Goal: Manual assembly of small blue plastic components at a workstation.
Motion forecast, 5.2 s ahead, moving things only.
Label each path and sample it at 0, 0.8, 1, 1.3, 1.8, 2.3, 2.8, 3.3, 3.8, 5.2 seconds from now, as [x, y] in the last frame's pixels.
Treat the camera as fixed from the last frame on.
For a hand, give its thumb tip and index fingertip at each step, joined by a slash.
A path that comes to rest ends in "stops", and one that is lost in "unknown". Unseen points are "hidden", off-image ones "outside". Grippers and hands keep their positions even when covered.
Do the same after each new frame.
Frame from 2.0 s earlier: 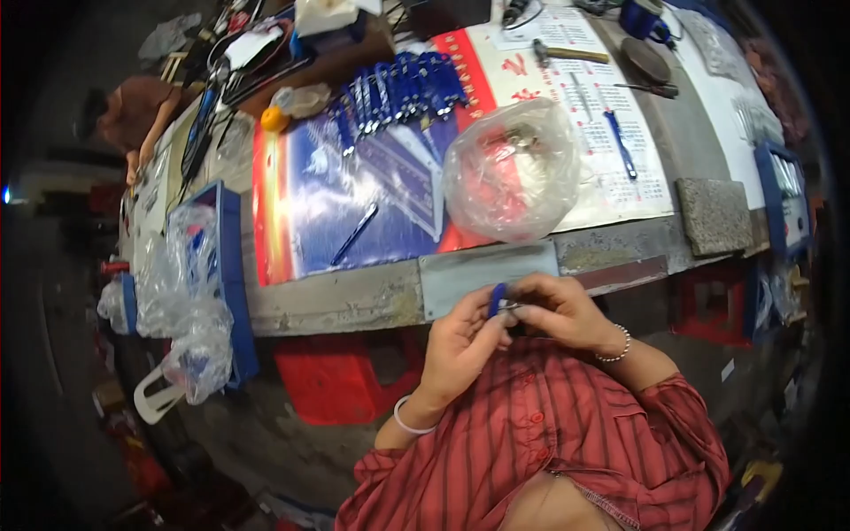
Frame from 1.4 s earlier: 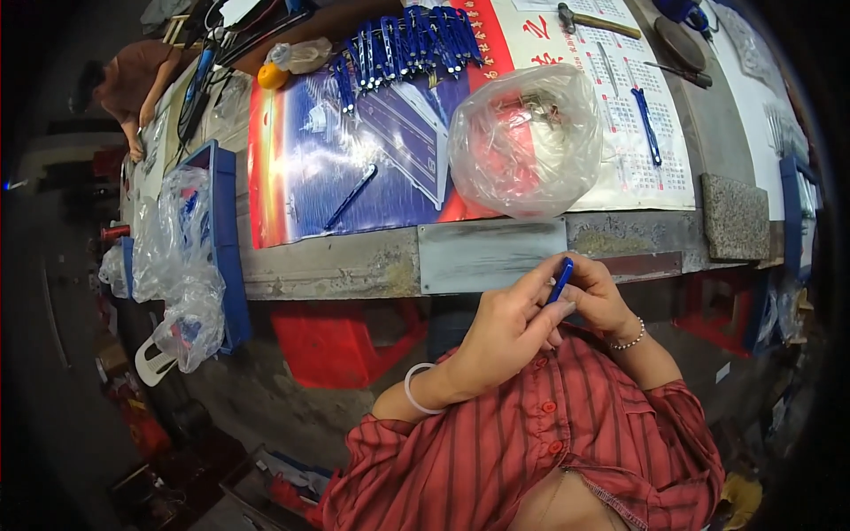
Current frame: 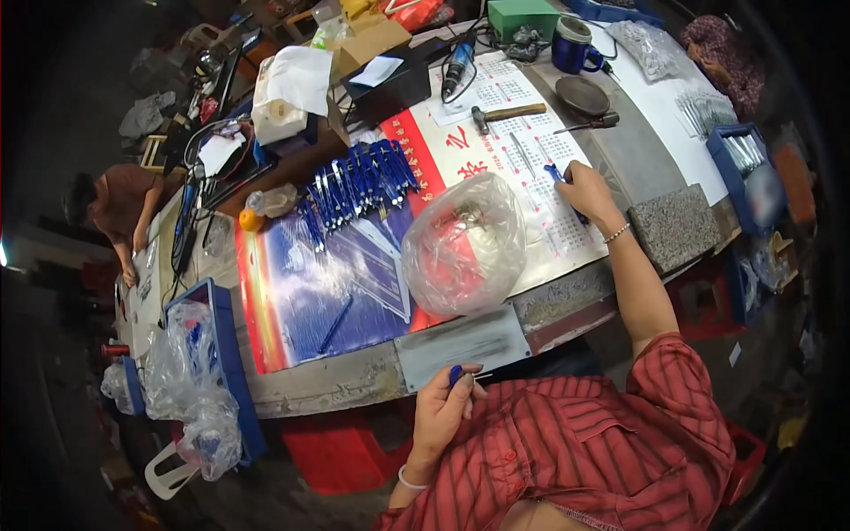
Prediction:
blue plastic knife handle with metal pin: [456, 376] [454, 373] [452, 368] [453, 363] [463, 375] [447, 373] [444, 386] [439, 365] [413, 377] [444, 371]
blue plastic knife handle: [568, 194] [568, 198] [568, 199] [567, 201] [567, 201] [566, 198] [564, 200] [564, 200] hidden [574, 232]
screwdriver with dark red handle: [594, 123] [594, 123] [594, 123] [594, 122] [550, 126] [552, 123] [547, 128] [466, 115] [384, 128] [395, 119]
thin metal blade strip: [522, 154] [491, 131] [492, 128] stops
left hand: [468, 379]/[478, 368] [468, 375]/[476, 367] [466, 370]/[474, 361] [465, 365]/[473, 356] [476, 378]/[485, 367] [459, 375]/[469, 365] [459, 388]/[466, 378] [453, 366]/[463, 357] [426, 377]/[434, 366] [462, 375]/[466, 358]
right hand: [562, 184]/[573, 181] [503, 137]/[498, 130] [502, 130]/[497, 123] [570, 137]/[566, 131] [533, 134]/[529, 133] [563, 192]/[568, 187] [563, 129]/[559, 125] [493, 128]/[496, 124] [403, 122]/[403, 120] [575, 239]/[576, 230]

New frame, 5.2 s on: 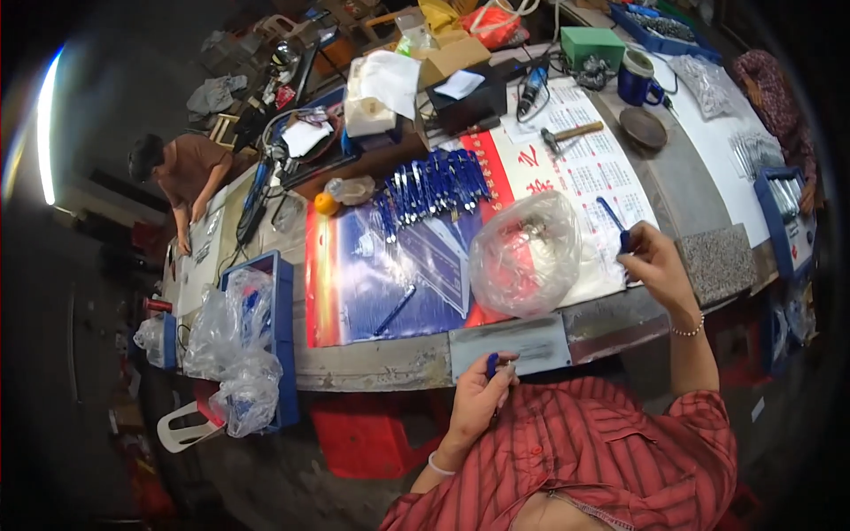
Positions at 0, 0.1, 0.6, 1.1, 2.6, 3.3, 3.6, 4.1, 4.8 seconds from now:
blue plastic knife handle with metal pin: [491, 364] [496, 359] [517, 369] [524, 370] [501, 372] [530, 386] [502, 369] [509, 364] [516, 365]
blue plastic knife handle: [626, 252] [597, 301] [562, 360] [556, 368] [551, 395] [515, 356] [554, 324] [556, 361] [550, 363]
left hand: [507, 370]/[513, 355] [514, 364]/[520, 350] [540, 368]/[539, 354] [545, 368]/[544, 357] [524, 373]/[519, 365] [544, 378]/[546, 373] [528, 370]/[520, 355] [532, 363]/[530, 353] [539, 361]/[535, 351]
right hand: [625, 259]/[627, 250] [597, 302]/[591, 292] [571, 329]/[554, 340] [567, 335]/[553, 342] [548, 359]/[527, 340] [534, 353]/[528, 354] [564, 338]/[552, 328] [560, 335]/[545, 338] [559, 333]/[546, 338]

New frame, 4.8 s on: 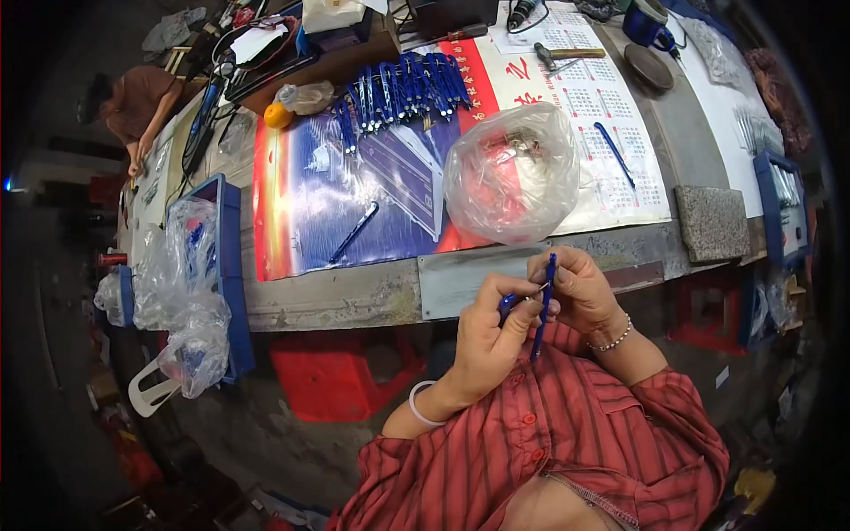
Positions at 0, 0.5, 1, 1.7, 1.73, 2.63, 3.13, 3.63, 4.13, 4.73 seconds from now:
blue plastic knife handle with metal pin: [507, 305] [506, 293] [475, 305] [506, 333] [500, 329] [493, 326] [468, 345] [435, 308] [444, 298] [439, 295]
blue plastic knife handle: [545, 304] [539, 290] [539, 339] [524, 293] [522, 292] [540, 318] [513, 327] [480, 331] [476, 326] [473, 326]
left hand: [535, 302]/[530, 290] [517, 294]/[515, 284] [501, 305]/[501, 296] [527, 328]/[530, 317] [529, 328]/[528, 316] [520, 329]/[514, 319] [505, 342]/[489, 332] [444, 320]/[447, 311] [448, 310]/[455, 305] [439, 306]/[450, 301]
right hand: [559, 269]/[542, 274] [535, 274]/[530, 277] [529, 292]/[514, 277] [555, 290]/[511, 275] [561, 293]/[511, 276] [540, 296]/[525, 310] [520, 315]/[509, 304] [496, 369]/[519, 363] [488, 370]/[501, 354] [482, 366]/[502, 351]

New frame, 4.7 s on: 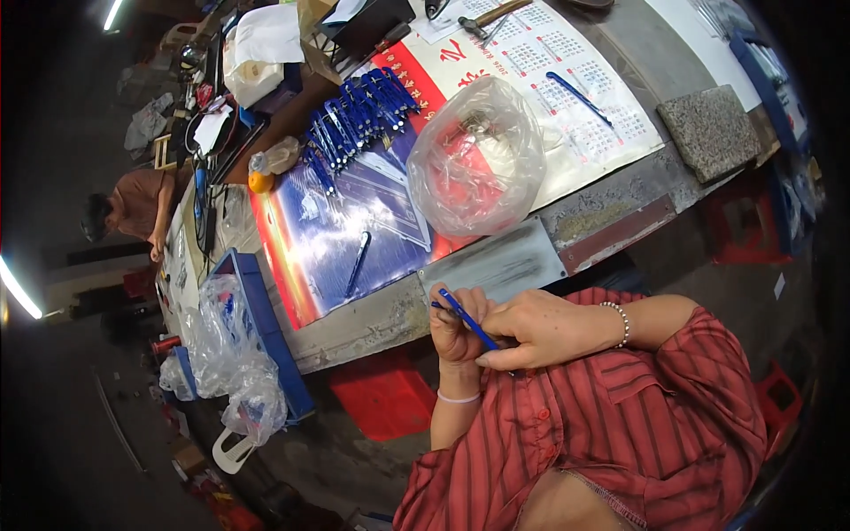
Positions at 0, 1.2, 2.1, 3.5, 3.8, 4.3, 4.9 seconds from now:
blue plastic knife handle with metal pin: [437, 305] [446, 288] [472, 305] [509, 286] [509, 282] [516, 291] [518, 285]
blue plastic knife handle: [474, 327] [478, 319] [477, 299] [488, 254] [490, 249] [498, 262] [504, 257]
thin metal blade strip: [494, 31] [494, 31] [494, 31] [493, 34] outside outside outside
left hand: [438, 316]/[451, 307] [446, 298]/[455, 299] [492, 319]/[457, 246] [505, 297]/[491, 286] [505, 294]/[490, 284] [507, 303]/[495, 289] [512, 293]/[504, 279]
right hand: [491, 364]/[511, 343] [490, 358]/[511, 334] [484, 314]/[473, 294] [513, 35]/[510, 33] outside outside [533, 288]/[512, 248]

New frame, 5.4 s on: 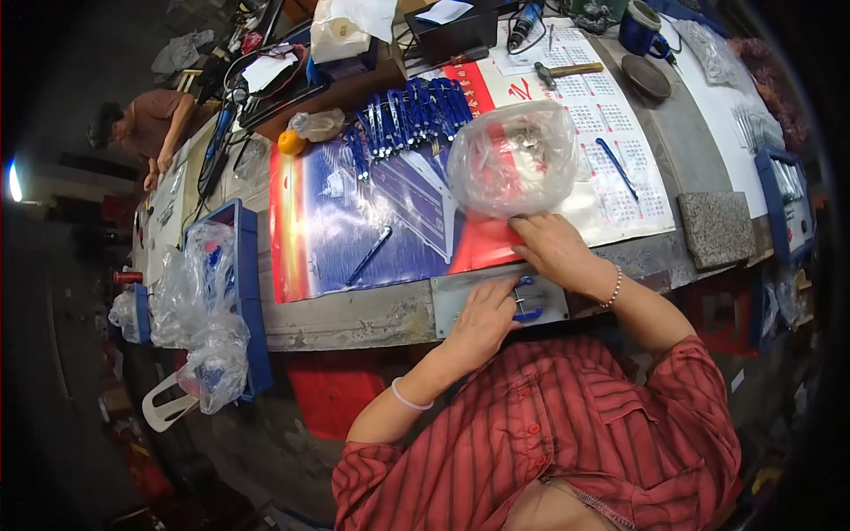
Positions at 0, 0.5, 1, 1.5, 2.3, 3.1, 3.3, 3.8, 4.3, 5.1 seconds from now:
blue plastic knife handle with metal pin: [525, 316] [520, 320] [527, 317] [478, 336] [533, 318] [498, 328] [520, 327] [503, 319] [493, 323] [527, 307]
blue plastic knife handle: [519, 281] [520, 285] [516, 288] [459, 314] [524, 287] [483, 309] [500, 307] [494, 303] [485, 304] [524, 295]
left hand: [515, 325]/[511, 308] [515, 324]/[514, 309] [519, 324]/[514, 309] [475, 342]/[472, 325] [517, 319]/[515, 302] [493, 336]/[489, 319] [511, 331]/[509, 316] [495, 328]/[492, 315] [484, 326]/[482, 317] [515, 314]/[511, 308]
right hand: [522, 253]/[517, 230] [533, 327]/[522, 287] [539, 324]/[527, 286] [498, 342]/[478, 303] [540, 320]/[534, 284] [515, 333]/[501, 304] [530, 336]/[516, 305] [517, 327]/[504, 293] [505, 328]/[494, 301] [272, 57]/[282, 32]

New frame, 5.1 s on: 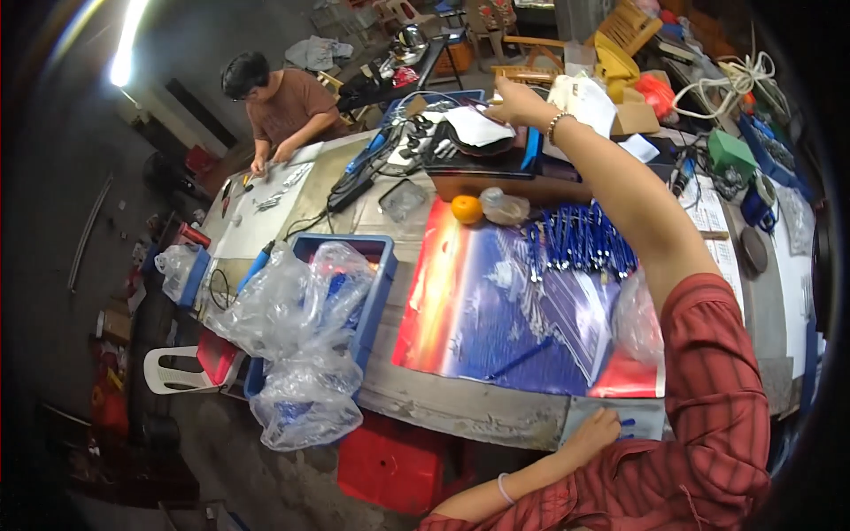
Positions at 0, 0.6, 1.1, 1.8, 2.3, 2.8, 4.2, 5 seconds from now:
blue plastic knife handle with metal pin: [624, 433] [629, 421] [630, 422] [622, 437] [621, 434] [573, 440] [616, 438] [601, 433]
blue plastic knife handle: [626, 422] hidden hidden [624, 425] [622, 420] [574, 428] [620, 426] [602, 421]
left hand: [611, 437]/[611, 432] [616, 435]/[617, 429] [620, 429]/[619, 422] [608, 440]/[611, 433] [610, 440]/[615, 429] [572, 446]/[574, 437] [608, 436]/[611, 426] [589, 437]/[592, 429]
right hand: [488, 115]/[501, 94] [495, 115]/[497, 106] [484, 118]/[487, 97] [584, 271]/[575, 233] [628, 443]/[633, 420] [593, 447]/[598, 439] [620, 442]/[629, 428] [611, 437]/[617, 432]

